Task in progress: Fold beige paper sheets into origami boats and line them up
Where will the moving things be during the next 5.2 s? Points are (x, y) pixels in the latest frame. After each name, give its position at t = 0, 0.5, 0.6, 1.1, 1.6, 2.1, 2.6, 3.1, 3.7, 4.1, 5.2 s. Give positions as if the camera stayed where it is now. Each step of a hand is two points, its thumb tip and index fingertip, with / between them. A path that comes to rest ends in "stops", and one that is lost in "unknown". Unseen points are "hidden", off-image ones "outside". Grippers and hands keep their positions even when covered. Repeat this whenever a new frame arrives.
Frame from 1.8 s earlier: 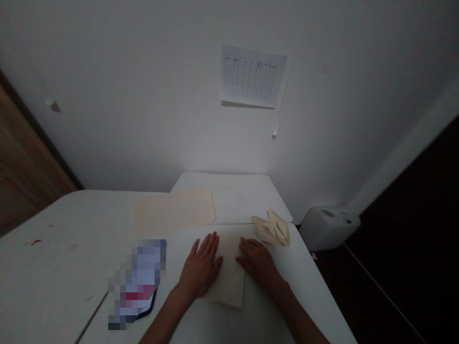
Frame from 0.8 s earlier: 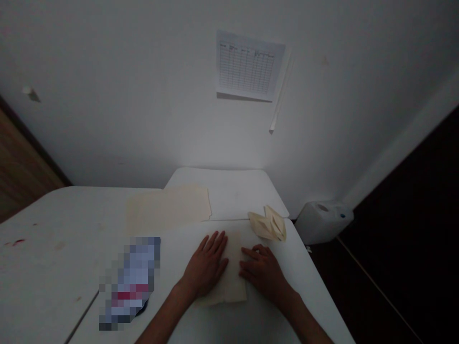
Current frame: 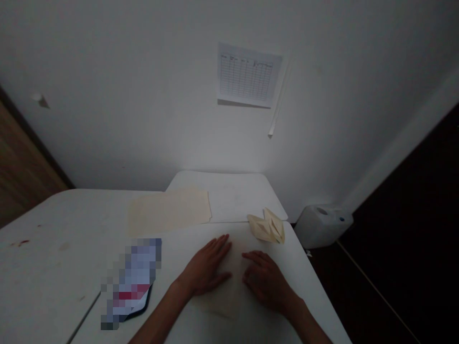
beige paper sheet: (228, 276) (226, 269) (226, 269) (223, 268) (222, 268) (225, 268) (227, 268) (226, 280) (227, 284) (226, 277) (233, 270)
left hand: (228, 274)/(233, 244) (217, 273)/(219, 252) (217, 275)/(219, 252) (215, 275)/(217, 252) (217, 278)/(210, 249) (215, 299)/(221, 275) (218, 297)/(222, 298) (206, 309)/(221, 300) (221, 262)/(222, 250) (210, 247)/(208, 250) (207, 250)/(207, 255)
right hand: (246, 283)/(242, 274) (244, 277)/(239, 273) (241, 273)/(235, 268) (227, 271)/(226, 248) (234, 264)/(236, 242) (241, 273)/(237, 259) (244, 290)/(235, 287) (249, 273)/(247, 263) (242, 279)/(240, 244) (250, 268)/(254, 252) (258, 265)/(260, 260)

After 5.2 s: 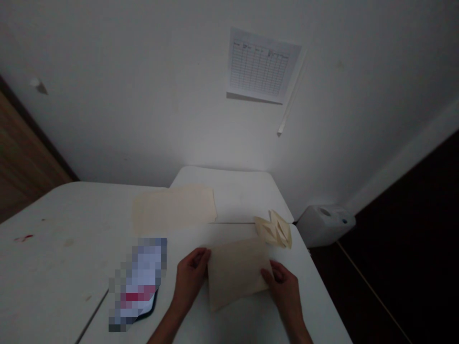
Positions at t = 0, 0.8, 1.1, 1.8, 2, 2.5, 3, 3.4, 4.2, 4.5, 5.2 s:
beige paper sheet: (239, 272) (227, 273) (226, 273) (234, 296) (236, 294) (236, 294) (237, 294) (237, 295) (236, 299) (234, 303) (232, 303)
left hand: (213, 252)/(212, 256) (215, 253)/(214, 254) (215, 253)/(215, 255) (224, 262)/(224, 264) (226, 264)/(224, 260) (226, 263)/(223, 260) (226, 264)/(224, 261) (225, 264)/(224, 261) (225, 265)/(225, 267) stops
right hand: (264, 269)/(265, 262) (236, 291)/(228, 279) (232, 289)/(223, 279) (238, 260)/(239, 248) (239, 261)/(240, 255) (239, 263)/(240, 257) (239, 262)/(241, 257) (239, 263)/(240, 257) (242, 264)/(243, 262) (245, 265)/(247, 265) (249, 265)/(250, 268)

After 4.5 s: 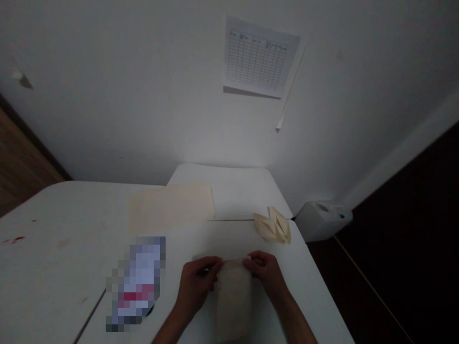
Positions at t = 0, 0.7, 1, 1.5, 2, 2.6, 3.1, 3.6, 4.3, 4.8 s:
beige paper sheet: (234, 299) (232, 300) (233, 300) (226, 287) (226, 280) (226, 280) (227, 280) (226, 283) (228, 283) (231, 283)
left hand: (223, 263)/(223, 265) (221, 263)/(222, 265) (221, 262)/(222, 264) (217, 255)/(219, 258) (213, 253)/(215, 257) (213, 255)/(218, 258) (214, 260)/(218, 256) (214, 259)/(217, 255) (214, 262)/(218, 254) (226, 280)/(236, 263)
right hand: (245, 261)/(247, 262) (248, 262)/(250, 265) (248, 259)/(249, 265) (242, 254)/(242, 259) (240, 251)/(238, 253) (241, 256)/(234, 256) (241, 266)/(236, 254) (241, 291)/(237, 257) (245, 317)/(237, 261) (244, 318)/(238, 258)

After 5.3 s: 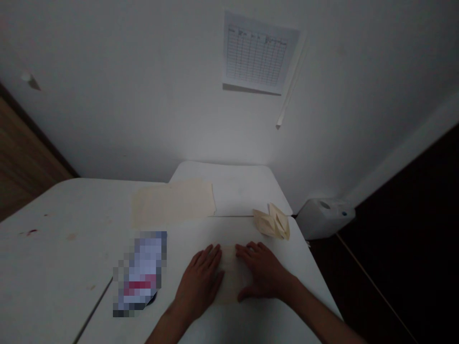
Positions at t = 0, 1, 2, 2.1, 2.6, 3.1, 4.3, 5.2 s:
beige paper sheet: (228, 274) (227, 275) (230, 265) (228, 267) (227, 268) (226, 270) (235, 263) (236, 257)
left hand: (221, 274)/(224, 253) (219, 275)/(221, 252) (216, 294)/(226, 281) (217, 294)/(228, 285) (221, 278)/(223, 259) (222, 285)/(223, 260) (224, 286)/(223, 269) (229, 276)/(230, 284)
right hand: (239, 303)/(234, 254) (239, 301)/(235, 247) (233, 255)/(230, 249) (232, 254)/(228, 253) (233, 261)/(221, 252) (237, 263)/(224, 251) (261, 262)/(257, 256) (248, 260)/(242, 267)

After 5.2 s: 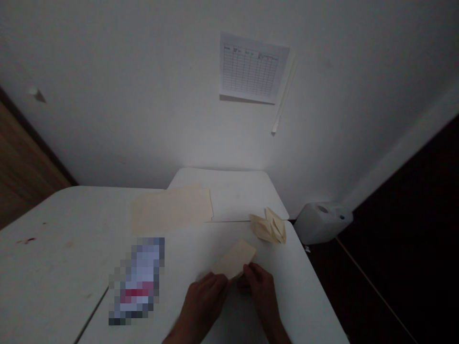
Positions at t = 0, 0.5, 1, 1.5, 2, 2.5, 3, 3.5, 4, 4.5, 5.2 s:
beige paper sheet: (234, 263) (233, 267) (227, 262) (231, 264) (227, 267) (226, 269) (226, 268) (226, 270) (225, 270) (226, 268) (232, 265)
left hand: (226, 282)/(228, 290) (228, 272)/(229, 279) (201, 277)/(199, 284) (223, 299)/(234, 272) (220, 297)/(226, 282) (212, 304)/(219, 283) (203, 300)/(222, 290) (207, 295)/(225, 287) (202, 295)/(215, 287) (212, 281)/(217, 277) (228, 260)/(230, 261)
right hand: (246, 265)/(240, 272) (239, 271)/(238, 265) (252, 264)/(254, 251) (255, 265)/(255, 247) (241, 270)/(231, 263) (239, 280)/(233, 265) (239, 281)/(233, 264) (240, 286)/(234, 267) (241, 295)/(235, 270) (241, 294)/(234, 269) (241, 295)/(237, 262)

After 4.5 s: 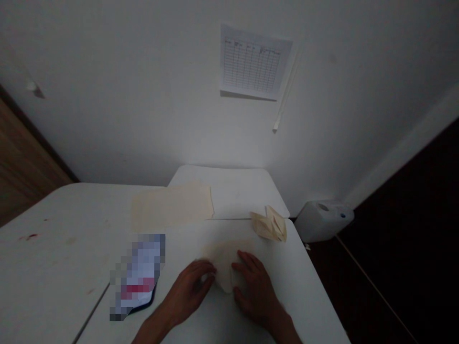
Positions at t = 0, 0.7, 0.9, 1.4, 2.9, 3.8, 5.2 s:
left hand: (212, 278)/(217, 274) (228, 258)/(230, 259) (229, 257)/(229, 259) (229, 257)/(227, 259) (228, 257)/(228, 258) (220, 260)/(224, 259) (226, 256)/(228, 257)
right hand: (241, 291)/(234, 267) (241, 292)/(237, 260) (241, 292)/(237, 260) (239, 292)/(234, 269) (235, 286)/(233, 268) (240, 291)/(232, 279) (237, 295)/(232, 268)

